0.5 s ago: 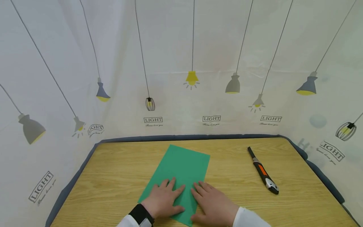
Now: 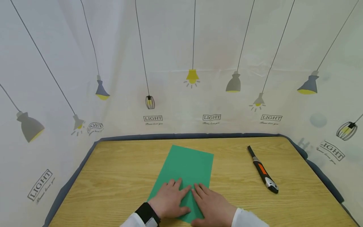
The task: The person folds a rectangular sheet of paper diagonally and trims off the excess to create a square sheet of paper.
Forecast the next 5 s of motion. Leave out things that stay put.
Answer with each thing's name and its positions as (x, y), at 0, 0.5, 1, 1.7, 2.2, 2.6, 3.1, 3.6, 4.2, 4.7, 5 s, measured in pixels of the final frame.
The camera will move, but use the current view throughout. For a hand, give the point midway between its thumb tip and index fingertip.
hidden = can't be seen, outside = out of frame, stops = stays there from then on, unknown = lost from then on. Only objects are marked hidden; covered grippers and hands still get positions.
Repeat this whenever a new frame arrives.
green sheet of paper: (184, 178) (186, 180) (185, 185) (185, 189) (187, 188) (185, 190) (185, 190) (185, 188) (181, 181) stops
left hand: (191, 194) (182, 192) (185, 205) (191, 206) (192, 204) (192, 204) (190, 205) (187, 199) (182, 196) (180, 202) (175, 192)
right hand: (190, 202) (198, 201) (206, 190) (205, 184) (201, 208) (204, 209) (205, 208) (204, 202) (219, 183) stops

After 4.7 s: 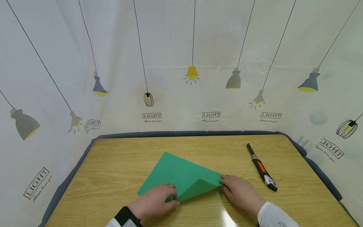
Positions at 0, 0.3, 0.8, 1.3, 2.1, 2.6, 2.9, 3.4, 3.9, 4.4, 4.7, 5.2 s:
left hand: (178, 200) (174, 191) (175, 167) (182, 176) (186, 183) (185, 181) (185, 180) (188, 182) (189, 183) (188, 180) stops
right hand: (219, 181) (218, 181) (218, 179) (215, 178) stops

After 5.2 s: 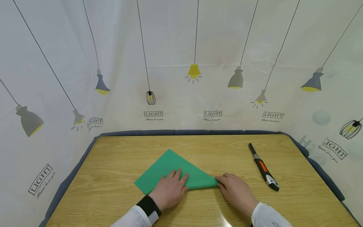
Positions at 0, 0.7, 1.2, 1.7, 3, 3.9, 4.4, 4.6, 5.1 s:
right hand: (214, 179) (215, 179) (214, 180) (214, 181) (214, 181) (209, 182) (191, 186) (189, 186) (189, 189)

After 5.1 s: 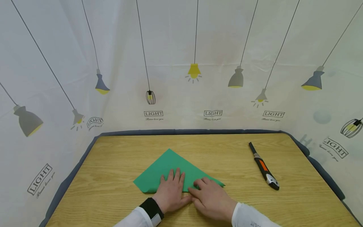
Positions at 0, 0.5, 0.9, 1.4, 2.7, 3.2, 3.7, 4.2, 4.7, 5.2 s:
right hand: (189, 188) (187, 190) (185, 189) (187, 192) (188, 193) (186, 193) (183, 194) (189, 195) (198, 193) (206, 192)

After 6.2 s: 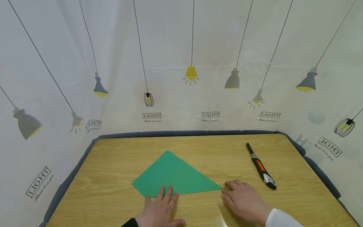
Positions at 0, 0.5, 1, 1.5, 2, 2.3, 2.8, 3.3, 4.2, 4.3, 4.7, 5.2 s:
green sheet of paper: (172, 177) (173, 177) (173, 177) (176, 176) (187, 177) (190, 179) (194, 179) stops
left hand: (182, 201) (182, 201) (182, 201) (181, 196) (184, 188) (187, 188) (190, 188) (187, 182) (167, 169) (166, 169) (167, 168) (168, 166)
right hand: (219, 190) (220, 190) (220, 191) (221, 186) (210, 179) (206, 178) (203, 178) (204, 177) (206, 173) stops

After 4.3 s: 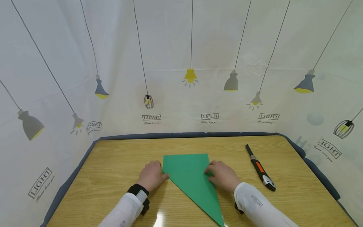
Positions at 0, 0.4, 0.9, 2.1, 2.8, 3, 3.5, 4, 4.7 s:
green sheet of paper: (193, 180) (193, 180) (194, 178) (196, 174) (196, 174) (196, 173) (197, 172) (199, 168) (201, 164)
left hand: (166, 170) (167, 169) (168, 167) (170, 162) (171, 162) (171, 162) (171, 162) (169, 158) (169, 150)
right hand: (205, 174) (206, 174) (206, 172) (208, 164) (207, 162) (207, 161) (209, 161) (213, 157) (216, 148)

